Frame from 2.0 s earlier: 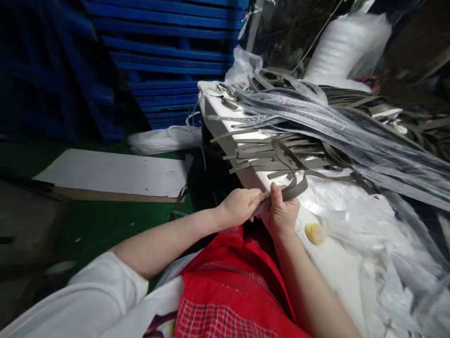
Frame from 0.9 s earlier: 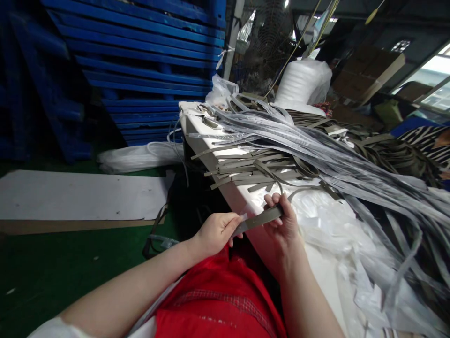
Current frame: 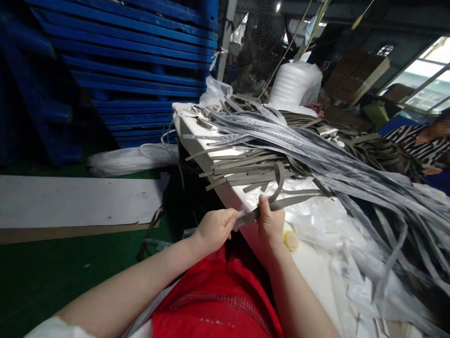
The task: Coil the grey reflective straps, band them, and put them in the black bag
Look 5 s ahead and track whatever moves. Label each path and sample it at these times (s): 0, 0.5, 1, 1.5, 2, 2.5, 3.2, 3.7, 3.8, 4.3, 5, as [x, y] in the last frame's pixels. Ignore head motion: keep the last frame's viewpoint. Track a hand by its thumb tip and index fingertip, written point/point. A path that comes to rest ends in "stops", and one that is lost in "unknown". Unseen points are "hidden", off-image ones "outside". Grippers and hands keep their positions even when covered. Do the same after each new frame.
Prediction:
olive-grey straps: [276, 205] [253, 202] [247, 194] [242, 203] [255, 200] [251, 195] [250, 203] [258, 205] [257, 207] [281, 193] [327, 177]
translucent plastic sleeve: [237, 221] [203, 226] [209, 213] [202, 222] [213, 221] [207, 217] [222, 219] [233, 222] [231, 224] [248, 210] [201, 261]
left hand: [239, 215]/[236, 229] [206, 218]/[201, 235] [212, 207]/[208, 222] [208, 208]/[202, 229] [220, 213]/[216, 231] [211, 212]/[209, 222] [228, 211]/[225, 223] [234, 213]/[233, 229] [236, 212]/[234, 229] [252, 202]/[251, 220] [288, 179]/[275, 208]
right hand: [257, 197]/[259, 208] [259, 188]/[259, 194] [246, 200]/[248, 216] [250, 197]/[241, 196] [243, 193]/[225, 202] [236, 190]/[214, 194] [237, 199]/[211, 200] [245, 198]/[226, 204] [239, 202]/[220, 208] [265, 182]/[245, 188] [417, 94]/[338, 122]

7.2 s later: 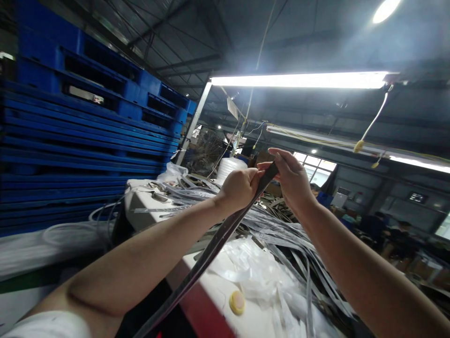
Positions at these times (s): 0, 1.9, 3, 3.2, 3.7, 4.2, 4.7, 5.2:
olive-grey straps: [214, 246] [264, 225] hidden hidden hidden hidden hidden hidden
translucent plastic sleeve: [207, 255] [264, 225] hidden hidden hidden hidden hidden hidden
left hand: [266, 171]/[263, 188] [193, 191]/[191, 188] outside outside outside outside outside [188, 301]/[193, 300]
right hand: [276, 153]/[271, 151] [353, 217]/[344, 218] [237, 311]/[237, 293] [234, 311]/[237, 294] [224, 279]/[223, 275] [218, 282]/[216, 284] [224, 279]/[223, 285] [231, 290]/[233, 293]

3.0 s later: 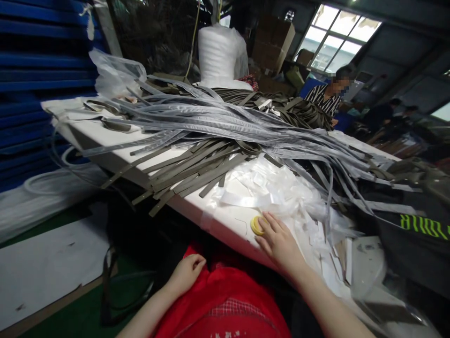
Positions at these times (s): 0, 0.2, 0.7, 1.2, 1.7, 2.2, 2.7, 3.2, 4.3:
translucent plastic sleeve: hidden hidden hidden hidden [234, 206] [244, 216] [205, 256] outside [170, 316]
left hand: [203, 264]/[205, 270] [202, 262]/[204, 268] [202, 262]/[204, 267] [201, 261]/[202, 268] [201, 261]/[203, 268] [204, 248]/[209, 241] [189, 243]/[181, 259] unknown
right hand: [260, 238]/[258, 223] [256, 237]/[257, 222] [242, 219]/[239, 212] [233, 218]/[232, 220] [240, 212]/[240, 216] [254, 230]/[256, 231] [262, 262]/[261, 269] [213, 320]/[213, 320] [226, 294]/[226, 296]

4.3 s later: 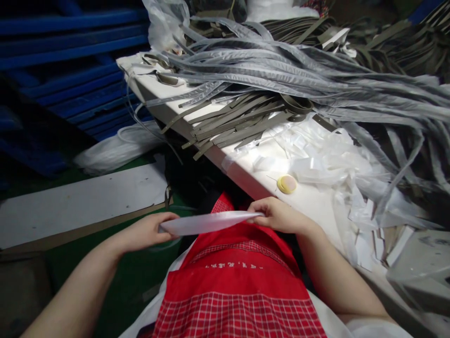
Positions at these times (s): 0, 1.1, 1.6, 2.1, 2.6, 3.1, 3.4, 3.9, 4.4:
translucent plastic sleeve: [207, 223] [235, 194] [228, 189] [232, 208] [223, 198] [226, 195] [228, 199] [218, 192] [209, 177]
left hand: [182, 233]/[180, 223] [235, 200]/[238, 213] [224, 196]/[232, 205] [224, 218]/[238, 226] [229, 211]/[247, 208] [228, 214]/[246, 209] [232, 217]/[243, 219] [223, 206]/[236, 205] [211, 187]/[218, 195]
right hand: [250, 222]/[249, 224] [236, 199]/[237, 199] [237, 197]/[239, 197] [239, 193]/[243, 197] [229, 197]/[231, 197] [225, 203]/[224, 188] [223, 201]/[231, 203] [218, 201]/[224, 204] [234, 133]/[236, 136]

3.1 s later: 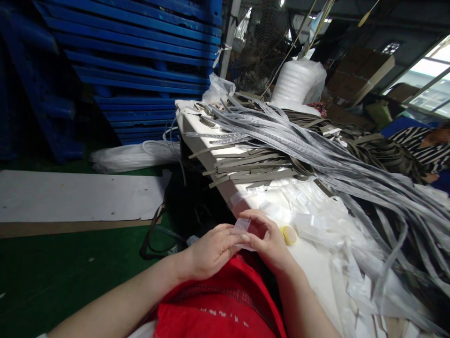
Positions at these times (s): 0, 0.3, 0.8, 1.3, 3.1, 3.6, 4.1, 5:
translucent plastic sleeve: [242, 228] [242, 232] [235, 223] [225, 208] hidden hidden [219, 214] [219, 208]
olive-grey straps: hidden hidden hidden hidden [271, 185] [272, 185] [271, 177] [288, 210]
left hand: [241, 247]/[257, 246] [244, 250]/[250, 257] [238, 238]/[248, 240] [225, 217]/[229, 226] unknown
right hand: [242, 235]/[242, 221] [238, 233]/[244, 237] [236, 232]/[239, 236] [254, 177]/[254, 179] [285, 168]/[283, 170] [284, 167]/[282, 169] [279, 162]/[276, 163] [259, 222]/[246, 216]

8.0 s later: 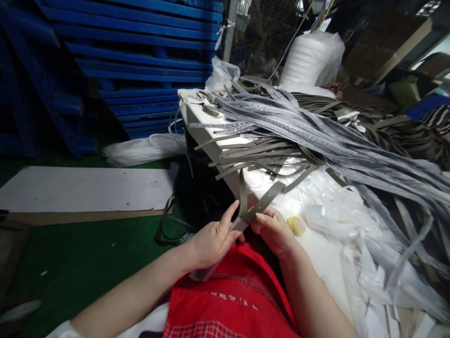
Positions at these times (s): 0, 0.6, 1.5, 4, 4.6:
translucent plastic sleeve: [236, 228] [235, 233] [242, 232] hidden [271, 218]
olive-grey straps: [266, 200] [268, 203] [289, 205] [312, 185] [314, 188]
left hand: [238, 232]/[239, 203] [242, 231]/[242, 237] [244, 224]/[239, 246] unknown
right hand: [256, 214]/[251, 215] [252, 223]/[254, 219] [285, 192]/[279, 209] [288, 183]/[253, 193] [295, 183]/[260, 190]

